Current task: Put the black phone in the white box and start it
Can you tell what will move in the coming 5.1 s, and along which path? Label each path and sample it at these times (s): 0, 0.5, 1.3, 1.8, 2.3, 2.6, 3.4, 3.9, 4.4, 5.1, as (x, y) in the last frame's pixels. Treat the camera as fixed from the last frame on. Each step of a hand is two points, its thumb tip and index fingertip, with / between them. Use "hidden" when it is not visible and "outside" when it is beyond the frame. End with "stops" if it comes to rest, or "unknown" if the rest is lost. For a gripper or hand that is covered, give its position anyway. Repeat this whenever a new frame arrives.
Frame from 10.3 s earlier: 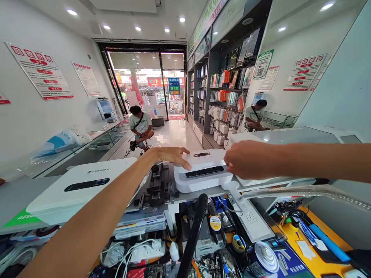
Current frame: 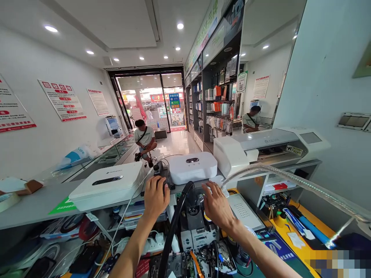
left hand: (166, 185)/(167, 179) (165, 184)/(166, 178) (165, 185)/(166, 179) (170, 176)/(173, 169) (171, 180)/(174, 172) stops
right hand: (208, 196)/(202, 185) (206, 198)/(202, 185) (204, 165)/(202, 158) (206, 163)/(204, 156) (206, 170)/(207, 160) (206, 174)/(206, 163) (206, 177)/(212, 161) (206, 178)/(213, 164) stops

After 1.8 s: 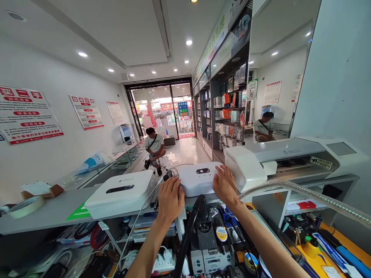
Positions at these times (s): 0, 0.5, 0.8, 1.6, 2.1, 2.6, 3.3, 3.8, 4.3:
right hand: (217, 174)/(215, 167) (218, 182)/(219, 171) (218, 187)/(218, 174) (218, 190)/(224, 173) (218, 191)/(226, 175) (217, 191)/(225, 175) (217, 191)/(225, 177) (213, 188)/(225, 177) (214, 189)/(225, 176)

